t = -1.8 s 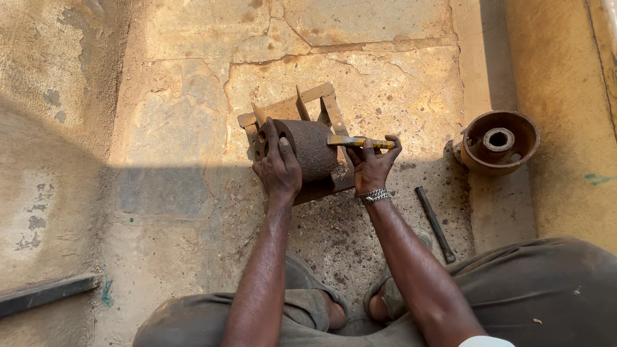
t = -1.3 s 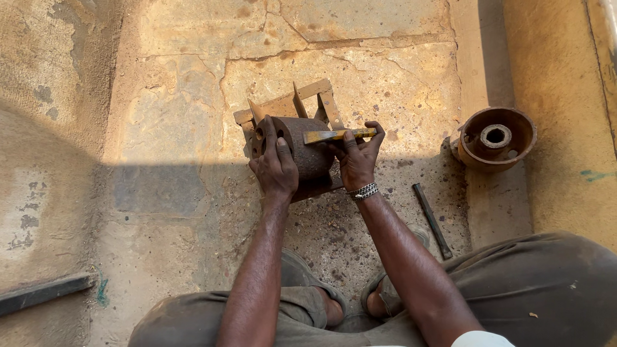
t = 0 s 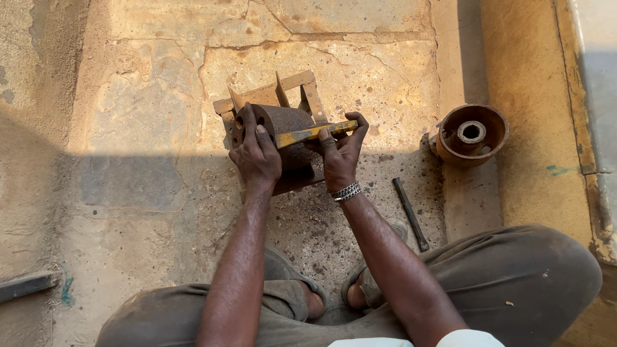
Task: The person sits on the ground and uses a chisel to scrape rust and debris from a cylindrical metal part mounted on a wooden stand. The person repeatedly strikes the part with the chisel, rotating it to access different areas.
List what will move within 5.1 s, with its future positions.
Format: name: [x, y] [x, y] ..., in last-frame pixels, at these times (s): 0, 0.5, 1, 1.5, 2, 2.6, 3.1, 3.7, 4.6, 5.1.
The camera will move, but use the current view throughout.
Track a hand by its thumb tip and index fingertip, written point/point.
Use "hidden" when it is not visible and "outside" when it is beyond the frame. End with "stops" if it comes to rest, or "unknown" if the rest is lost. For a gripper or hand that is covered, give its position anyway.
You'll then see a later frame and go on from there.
yellow flat chisel: [317, 132] [319, 132] [352, 110] [355, 134] [344, 135] [331, 131] [323, 135] [322, 136] [323, 136] [329, 131]
left hand: [262, 128]/[246, 107] [262, 122]/[245, 102] [261, 126]/[244, 105] [256, 123]/[240, 105] [254, 116]/[231, 98] [258, 122]/[237, 107] stops
right hand: [329, 133]/[350, 120] [330, 133]/[354, 121] [363, 109]/[361, 100] [358, 122]/[349, 123] [346, 125]/[338, 127] [326, 118]/[320, 123] [328, 120]/[320, 126] [323, 124]/[317, 128] [327, 123]/[317, 130] [333, 124]/[323, 128]

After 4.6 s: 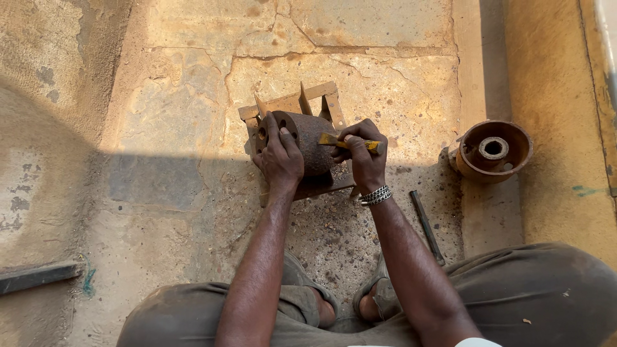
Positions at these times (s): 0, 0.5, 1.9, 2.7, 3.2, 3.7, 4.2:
yellow flat chisel: [349, 144] [356, 139] [354, 137] [362, 128] [361, 137] [370, 131] [354, 144]
right hand: [354, 131]/[344, 137] [360, 132]/[350, 136] [358, 126]/[355, 127] [361, 122]/[397, 107] [358, 127]/[357, 130] [372, 125]/[369, 124] [357, 132]/[358, 134]

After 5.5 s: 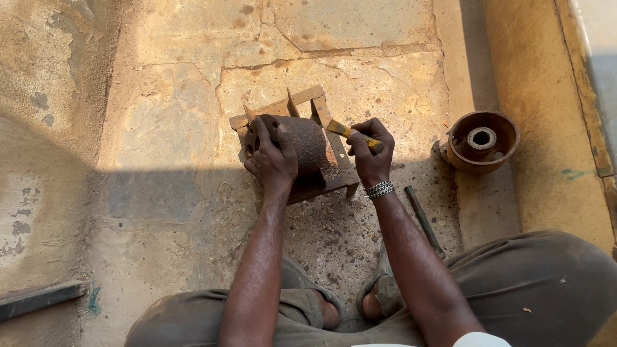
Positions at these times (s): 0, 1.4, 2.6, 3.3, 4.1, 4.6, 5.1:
yellow flat chisel: [355, 136] [356, 141] [363, 133] [357, 140] [353, 146] [361, 136] [344, 148]
right hand: [352, 133]/[352, 134] [353, 132]/[351, 135] [363, 131]/[358, 130] [357, 135]/[352, 135] [353, 136]/[348, 138] [357, 134]/[354, 134] [340, 144]/[337, 143]

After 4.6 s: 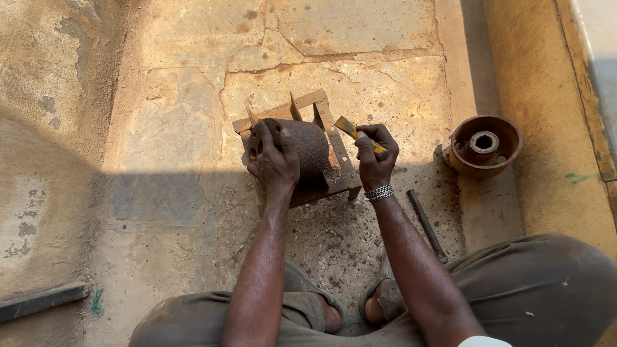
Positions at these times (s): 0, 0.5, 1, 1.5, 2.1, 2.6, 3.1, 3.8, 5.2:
yellow flat chisel: [362, 138] [344, 150] [341, 152] [339, 153] [338, 153] [339, 154] [349, 144] [340, 155] [347, 145]
right hand: [358, 136]/[354, 136] [341, 146]/[338, 144] [336, 146]/[335, 147] [341, 144]/[337, 145] [335, 146]/[333, 148] [346, 144]/[342, 144] [346, 143]/[344, 145] [341, 148]/[339, 149] [348, 143]/[346, 143]

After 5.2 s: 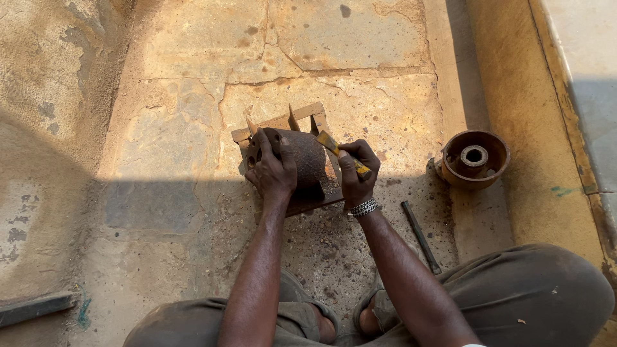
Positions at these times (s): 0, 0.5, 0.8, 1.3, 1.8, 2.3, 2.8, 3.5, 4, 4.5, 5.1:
yellow flat chisel: [344, 155] [348, 151] [347, 152] [342, 159] [337, 161] [345, 152] [348, 150] [341, 159] [321, 169] [339, 155] [350, 148]
right hand: [346, 153]/[343, 153] [346, 149]/[342, 150] [344, 151]/[340, 151] [340, 152]/[338, 152] [335, 156]/[335, 156] [344, 151]/[340, 151] [343, 150]/[340, 151] [340, 151]/[336, 151] [323, 162]/[323, 160] [331, 156]/[331, 157] [350, 143]/[348, 146]

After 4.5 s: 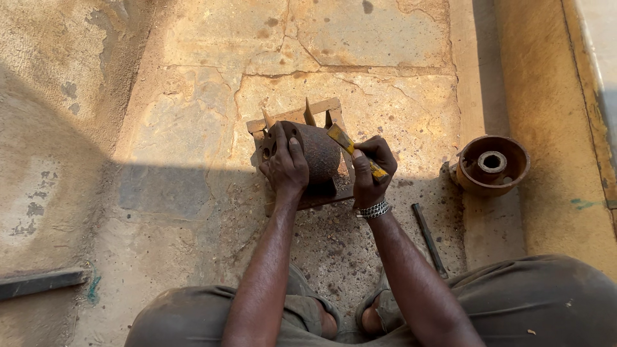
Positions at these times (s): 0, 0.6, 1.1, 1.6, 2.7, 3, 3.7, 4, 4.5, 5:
yellow flat chisel: [358, 153] [368, 147] [380, 134] [376, 137] [366, 148] [364, 148] [369, 145] [366, 147] [372, 147] [362, 155]
right hand: [349, 154]/[349, 154] [369, 142]/[367, 145] [385, 133]/[384, 127] [375, 135]/[373, 136] [365, 143]/[360, 142] [362, 143]/[360, 143] [369, 144]/[368, 145] [368, 143]/[366, 145] [368, 146]/[366, 146] [367, 149]/[362, 150]

